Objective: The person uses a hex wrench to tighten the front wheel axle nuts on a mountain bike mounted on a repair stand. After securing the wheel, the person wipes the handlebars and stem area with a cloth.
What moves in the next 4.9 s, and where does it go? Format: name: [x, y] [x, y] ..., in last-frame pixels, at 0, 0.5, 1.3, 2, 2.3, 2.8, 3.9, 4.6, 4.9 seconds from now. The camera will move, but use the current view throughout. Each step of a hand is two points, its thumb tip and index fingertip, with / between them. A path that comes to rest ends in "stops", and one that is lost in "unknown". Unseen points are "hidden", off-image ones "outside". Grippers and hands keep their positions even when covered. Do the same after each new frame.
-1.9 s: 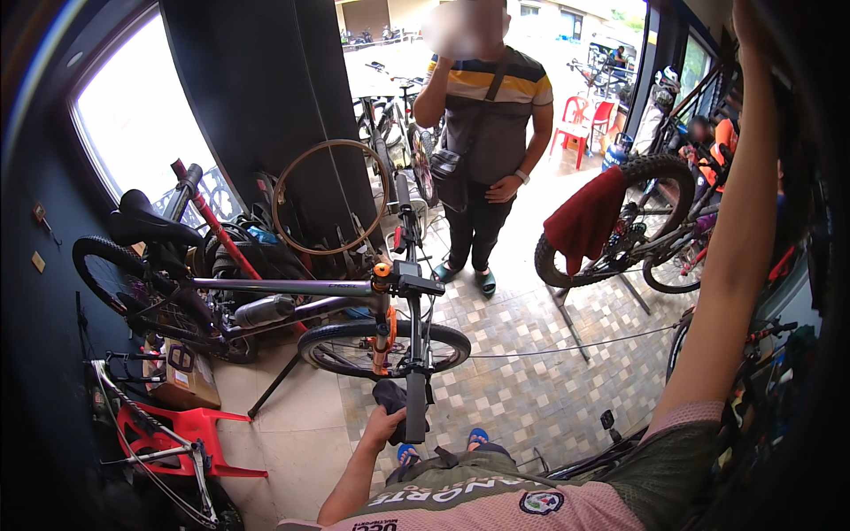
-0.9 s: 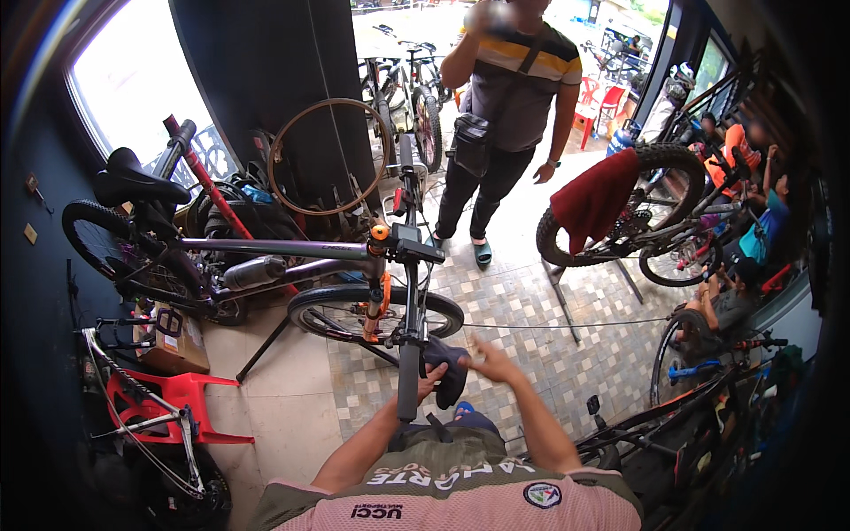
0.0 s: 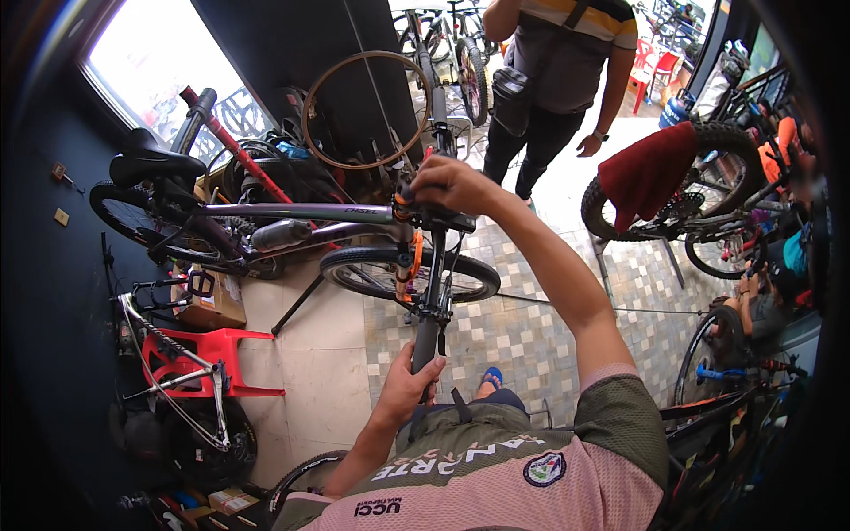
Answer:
dark grey cloth: [428, 208] [502, 188] [441, 199] [460, 218] [435, 201] [437, 204] [438, 190] [450, 200] [447, 260]
left hand: [439, 359]/[434, 348] [438, 368]/[425, 352] [437, 368]/[424, 352] [434, 369]/[422, 351] [436, 367]/[422, 350] [436, 368]/[423, 351] [435, 369]/[422, 349] [430, 368]/[419, 345] [464, 367]/[455, 338]
right hand: [425, 196]/[421, 189] [417, 198]/[412, 190] [434, 189]/[424, 183] [453, 208]/[442, 209] [448, 202]/[424, 194] [461, 208]/[435, 198] [467, 200]/[425, 190] [486, 211]/[448, 199] [439, 267]/[442, 219]

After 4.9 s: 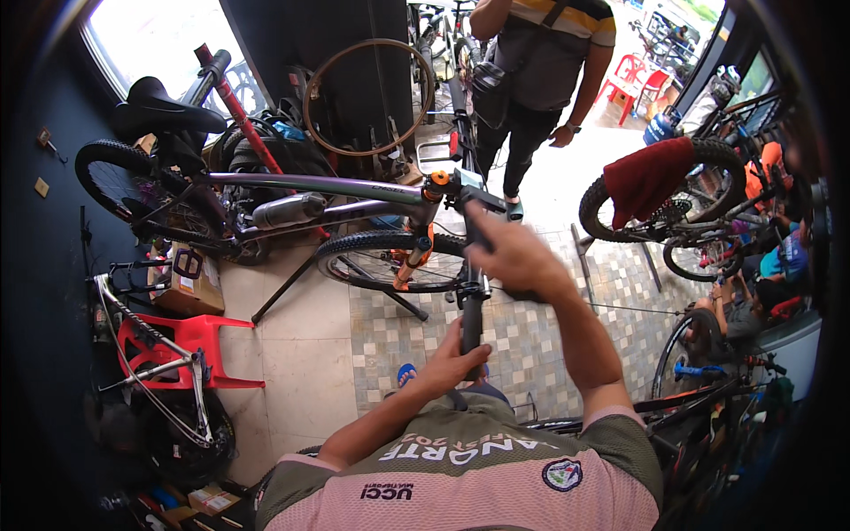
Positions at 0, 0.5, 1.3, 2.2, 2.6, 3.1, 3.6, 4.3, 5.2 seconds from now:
dark grey cloth: [481, 239] [462, 269] [428, 273] [455, 300] [441, 276] [444, 274] [448, 279] [447, 292] [494, 307]
left hand: [490, 347]/[475, 320] [514, 343]/[519, 325] [533, 327]/[535, 338] [535, 334]/[533, 349] [540, 329]/[538, 343] [534, 331]/[540, 336] [540, 330]/[531, 331] [524, 332]/[521, 314] [424, 365]/[417, 350]
right hand: [475, 245]/[475, 200] [440, 225]/[464, 183] [418, 214]/[424, 169] [438, 241]/[440, 196] [437, 247]/[449, 201] [436, 243]/[444, 192] [432, 238]/[464, 195] [437, 254]/[433, 227] [462, 279]/[438, 238]

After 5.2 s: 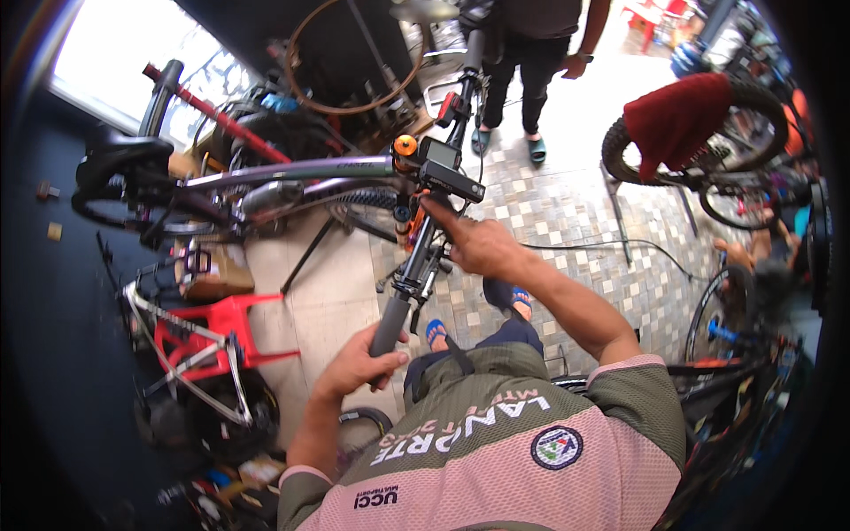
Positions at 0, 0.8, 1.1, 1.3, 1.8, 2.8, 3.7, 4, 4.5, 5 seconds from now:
dark grey cloth: [494, 287] [473, 282] [502, 282] [475, 293] [501, 303] [474, 300] [508, 229] [444, 168] [472, 201] [472, 203]
purple mountain bike with black handlebar: [376, 166] [369, 170] [370, 167] [371, 167] [371, 170] [362, 169] [350, 178] [350, 170] [350, 171] [352, 178]
left hand: [409, 360]/[406, 340] [458, 328]/[436, 334] [452, 331]/[430, 335] [452, 332]/[431, 333] [452, 334]/[435, 335] [457, 339]/[443, 331] [438, 347]/[423, 338] [435, 342]/[420, 333] [435, 345]/[420, 339] [438, 348]/[422, 346]
right hand: [458, 254]/[425, 210] [492, 311]/[458, 283] [516, 310]/[489, 288] [498, 314]/[472, 308] [503, 291]/[477, 276] [466, 304]/[457, 304] [499, 202]/[490, 185] [436, 153]/[432, 165] [433, 161]/[438, 169] [455, 183]/[451, 189]

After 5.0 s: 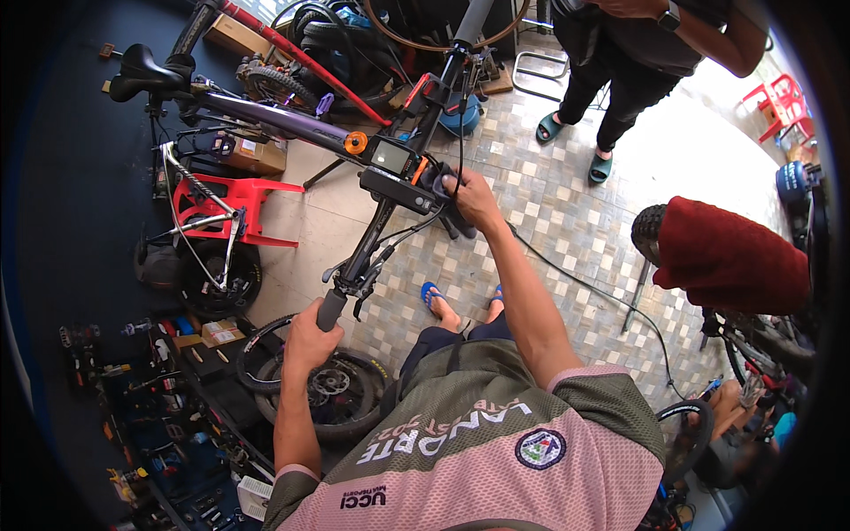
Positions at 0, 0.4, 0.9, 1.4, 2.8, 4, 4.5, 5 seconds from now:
dark grey cloth: [453, 203] [483, 139] [470, 207] [454, 213] [446, 161] [417, 178] [495, 190] [443, 191]
right hand: [443, 176]/[440, 179] [497, 108]/[477, 111] [459, 136]/[467, 138] [454, 188]/[471, 179] [440, 165]/[437, 150] [410, 188]/[421, 172] [411, 191]/[422, 179] [438, 183]/[449, 177]

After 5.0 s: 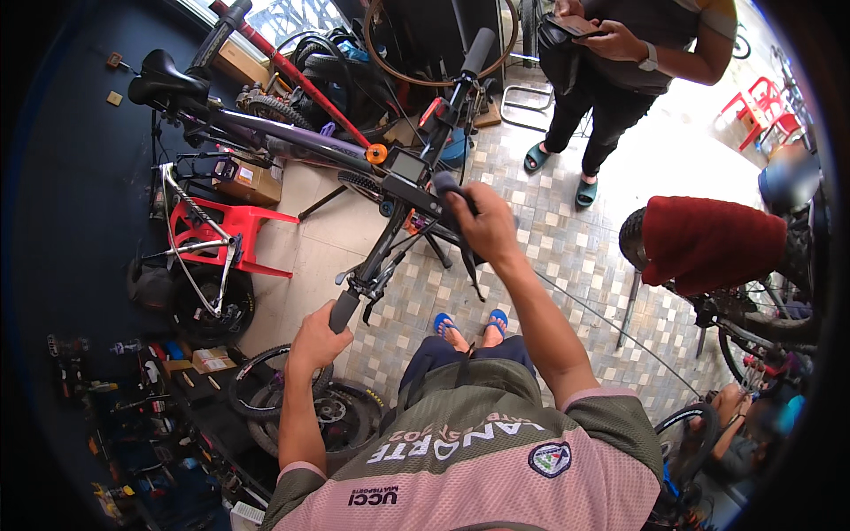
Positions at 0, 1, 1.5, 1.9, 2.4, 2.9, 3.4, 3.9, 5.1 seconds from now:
dark grey cloth: [450, 202] [492, 127] [475, 129] [486, 137] [477, 117] [491, 155] [425, 188] [461, 164] [416, 178]
purple mountain bike with black handlebar: [352, 154] [361, 158] [346, 158] [341, 162] [341, 163] [335, 164] [340, 158] [344, 162] [341, 174]
left hand: [347, 327]/[340, 317] [345, 331]/[332, 316] [402, 265]/[370, 253] [391, 261]/[368, 266] [387, 262]/[367, 266] [385, 259]/[365, 268] [386, 260]/[367, 266] [386, 263]/[368, 267] [382, 276]/[371, 269]
right hand: [447, 194]/[456, 189] [487, 108]/[477, 96] [480, 108]/[472, 111] [490, 109]/[480, 112] [482, 82]/[468, 99] [496, 132]/[486, 136] [411, 174]/[414, 184] [439, 146]/[436, 158] [416, 197]/[385, 170]

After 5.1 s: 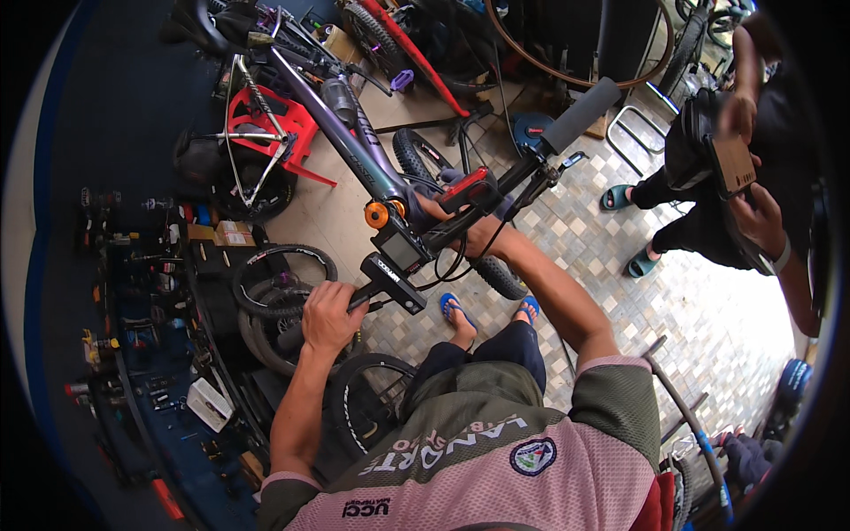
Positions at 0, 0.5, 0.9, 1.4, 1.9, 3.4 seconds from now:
dark grey cloth: [445, 216] [502, 224] [396, 145] [409, 157] [461, 187] [421, 166]
right hand: [436, 235]/[415, 195] [478, 202]/[472, 198] [387, 159]/[397, 157] [400, 171]/[411, 168] [458, 208]/[456, 197] [420, 171]/[430, 162]

